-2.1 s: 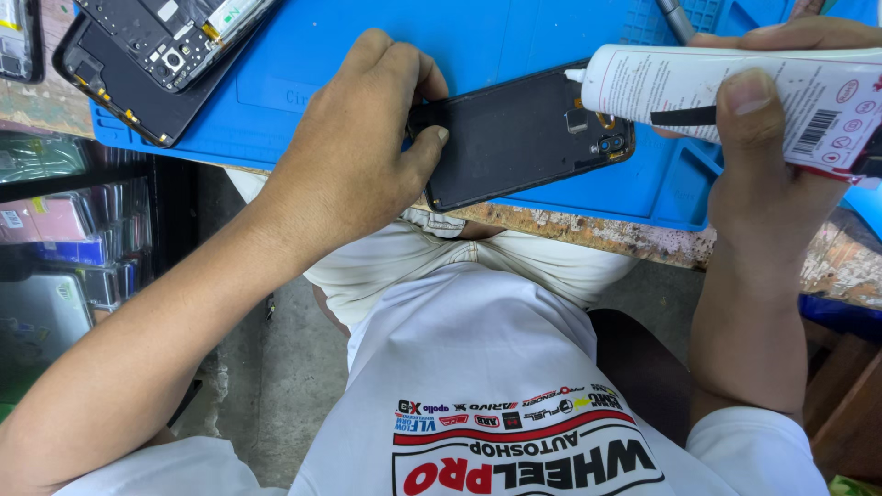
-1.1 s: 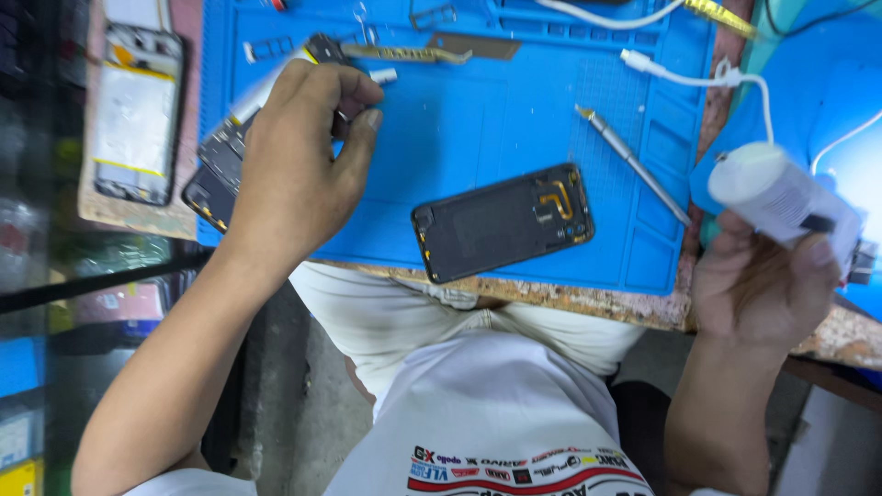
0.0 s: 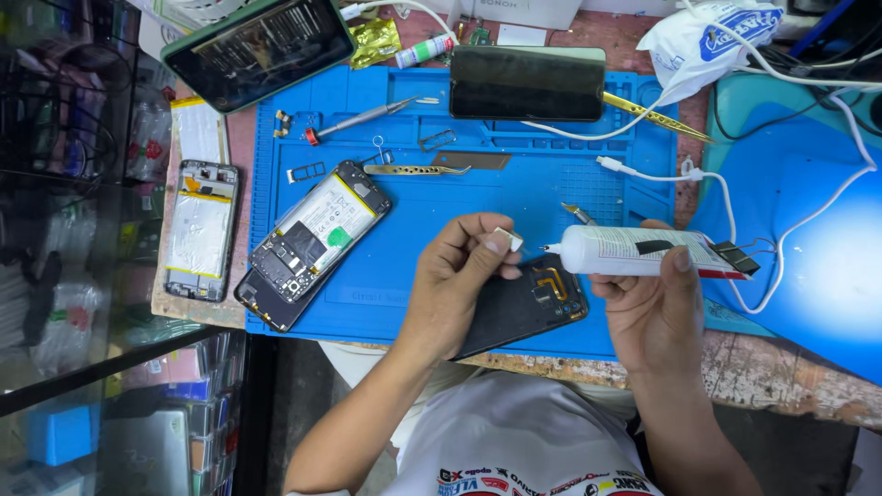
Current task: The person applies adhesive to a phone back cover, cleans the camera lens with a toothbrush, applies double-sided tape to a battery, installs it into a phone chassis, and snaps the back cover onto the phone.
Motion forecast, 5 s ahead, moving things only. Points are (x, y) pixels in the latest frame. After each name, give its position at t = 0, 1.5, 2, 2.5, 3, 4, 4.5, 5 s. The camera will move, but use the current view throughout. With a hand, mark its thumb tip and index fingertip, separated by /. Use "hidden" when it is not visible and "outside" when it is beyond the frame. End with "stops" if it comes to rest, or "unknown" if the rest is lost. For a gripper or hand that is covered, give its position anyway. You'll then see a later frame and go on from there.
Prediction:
white adhesive tube: (645, 254) (627, 251) (627, 253) (626, 255) (626, 258) (614, 184) hidden hidden
black phone back cover with orange flex cable: (513, 306) (513, 306) (513, 306) (513, 306) (513, 306) (513, 306) (513, 306) (493, 296)
left hand: (498, 235)/(511, 224) (499, 234)/(513, 233) (503, 238)/(516, 239) (503, 240)/(517, 243) (505, 244)/(516, 239) (554, 229)/(560, 155) (531, 182)/(524, 116) (460, 347)/(445, 260)
right hand: (686, 253)/(645, 229) (672, 247)/(626, 228) (671, 249)/(626, 230) (671, 252)/(625, 231) (670, 257)/(623, 235) (609, 334)/(635, 257) (583, 327)/(611, 295) (540, 342)/(536, 256)

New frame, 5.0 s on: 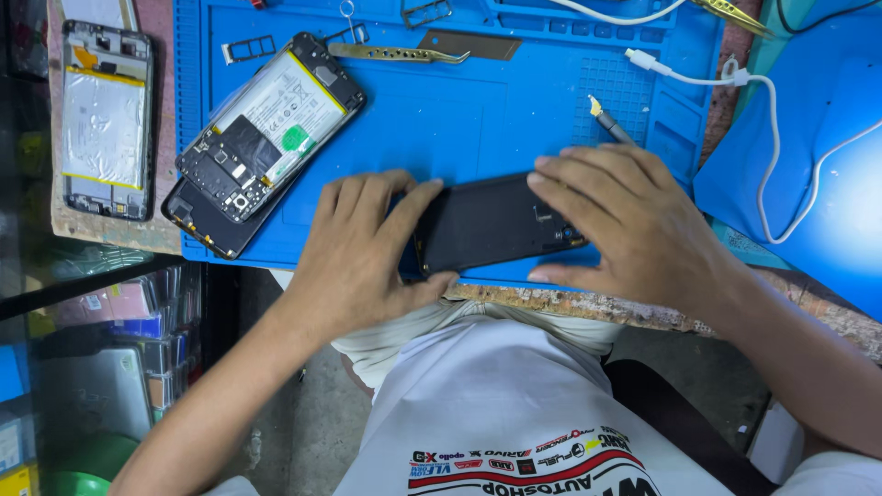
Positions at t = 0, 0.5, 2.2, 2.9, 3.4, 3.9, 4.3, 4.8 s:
black phone back cover with orange flex cable: (499, 220) (481, 216) (470, 247) (520, 219) (523, 220) (550, 191) (540, 194) (541, 192)
blue rotary tool with thin metal rod: hidden hidden hidden hidden (721, 234) (712, 252) (676, 266) (659, 262)
left hand: (447, 283)/(433, 183) (450, 272)/(445, 176) (466, 285)/(465, 192) (547, 245)/(542, 164) (509, 266)/(507, 170) (520, 257)/(499, 164) (510, 261)/(498, 160) (515, 268)/(500, 164)
right hand: (535, 278)/(538, 182) (517, 262)/(516, 171) unknown

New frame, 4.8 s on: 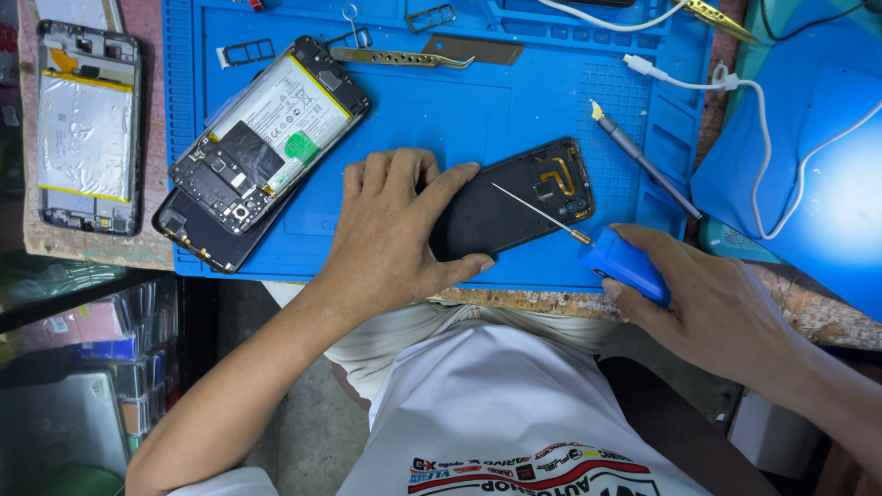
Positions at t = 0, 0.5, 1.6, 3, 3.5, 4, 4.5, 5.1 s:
black phone back cover with orange flex cable: (510, 201) (508, 211) (519, 214) (535, 180) (539, 182) (536, 173) (532, 177) (512, 169)
blue rotary tool with thin metal rod: (624, 267) (608, 280) (646, 274) hidden outside outside outside hidden
left hand: (486, 275)/(469, 171) (462, 288)/(434, 129) (473, 288)/(456, 180) (511, 237)/(492, 136) (516, 240)/(495, 141) (516, 232)/(489, 132) (513, 235)/(487, 134) (492, 233)/(466, 132)
right hand: (607, 292)/(624, 229) (601, 316)/(605, 247) (633, 309)/(653, 238) outside outside unknown

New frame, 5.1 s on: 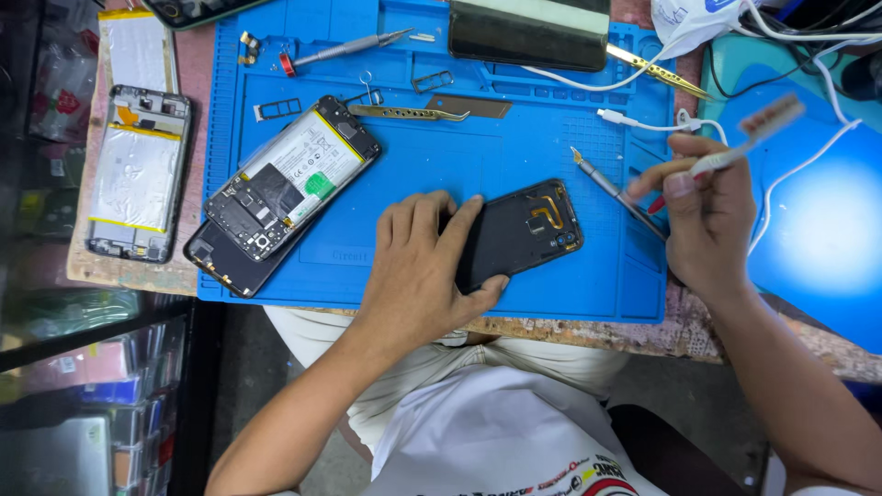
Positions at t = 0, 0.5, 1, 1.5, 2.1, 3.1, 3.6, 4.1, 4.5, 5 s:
black phone back cover with orange flex cable: (515, 233) (514, 227) (520, 231) (518, 224) (514, 239) (510, 239) (518, 245) (524, 249) (533, 243) (531, 252)
white and red toothbrush: (710, 163) (648, 201) (659, 209) (591, 229) (625, 256) (627, 210) (577, 276) (520, 274) (536, 306) (515, 298)
left hand: (500, 287)/(477, 203) (507, 280)/(477, 201) (512, 283)/(479, 204) (512, 278)/(476, 206) (510, 302)/(475, 216) (495, 307)/(472, 216) (482, 324)/(483, 218) (475, 337)/(495, 221) stops
right hand: (684, 178)/(689, 154) (649, 224)/(668, 191) (645, 230)/(664, 207) (605, 266)/(588, 225) (642, 280)/(623, 250) (639, 232)/(629, 204) (592, 305)/(572, 277) (541, 304)/(516, 274) (557, 337)/(527, 296) (550, 342)/(516, 296)

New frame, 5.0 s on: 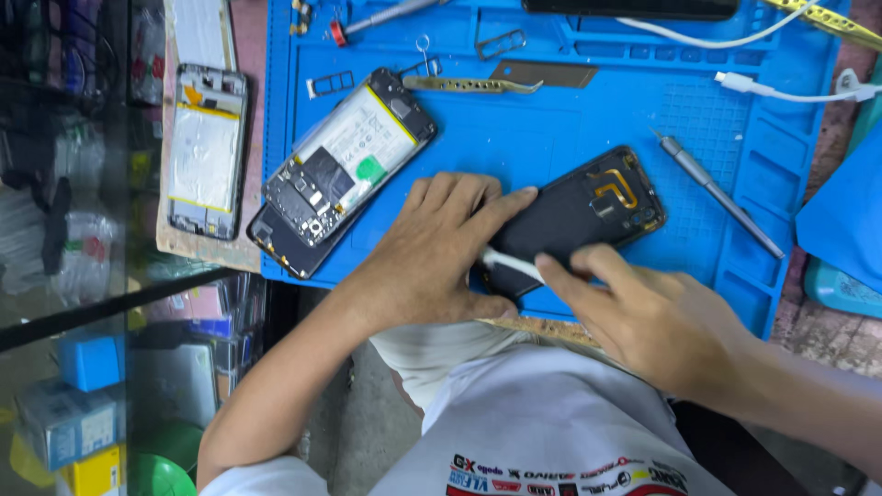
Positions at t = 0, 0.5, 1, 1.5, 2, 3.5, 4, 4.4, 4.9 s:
black phone back cover with orange flex cable: (572, 220) (568, 205) (562, 212) (553, 211) (547, 205) (540, 214) (536, 217) (538, 221) (509, 232)
white and red toothbrush: (544, 274) (555, 280) (565, 278) (760, 216) (784, 74) (836, 44) stops
left hand: (501, 317)/(529, 191) (500, 313)/(526, 180) (498, 317)/(521, 184) (495, 305)/(512, 180) (503, 289)/(510, 174) (498, 265)/(499, 170) (497, 267)/(507, 176) (496, 271)/(490, 158) (483, 297)/(433, 172)
right hand: (588, 323)/(551, 270) (622, 328)/(571, 272) (632, 324)/(564, 269) (825, 255)/(774, 199) (813, 110)/(803, 69) (549, 258)/(553, 170) (550, 264)/(552, 178) (570, 279)/(597, 178) (655, 296)/(724, 248)

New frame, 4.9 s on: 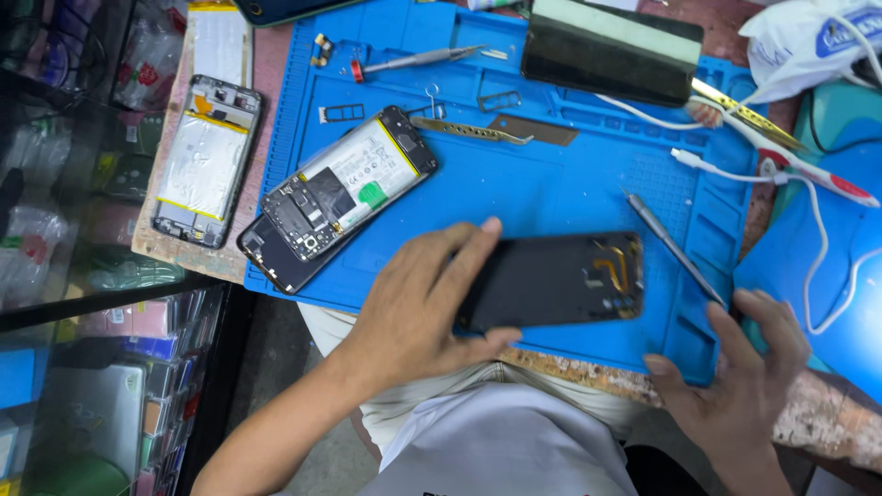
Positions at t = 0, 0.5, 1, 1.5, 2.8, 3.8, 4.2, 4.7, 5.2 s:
black phone back cover with orange flex cable: (549, 281) (589, 310) (550, 237) (548, 267) (525, 266) (528, 300) stops
silver craft knife: (678, 251) (670, 228) (690, 237) (776, 80) hidden (771, 163) stops
phone chassis with green-stickered battery: (350, 183) (350, 183) (350, 183) (350, 183) (338, 173) (454, 146) (687, 205) (655, 172) (586, 206)
left hand: (512, 338)/(495, 222) (517, 341)/(504, 268) (514, 295)/(478, 198) (506, 309)/(485, 203) (366, 227)/(297, 105) (458, 139)/(442, 134) (664, 137)/(683, 191) (595, 247)/(583, 236) (545, 262)/(540, 222)
right hand: (651, 354)/(714, 316) (690, 294)/(714, 259) (712, 259)/(730, 260) (798, 129)/(812, 125) (570, 293)/(615, 175) (553, 286)/(585, 211) (681, 206)/(732, 200) (718, 205)/(698, 195) (659, 204)/(622, 186)

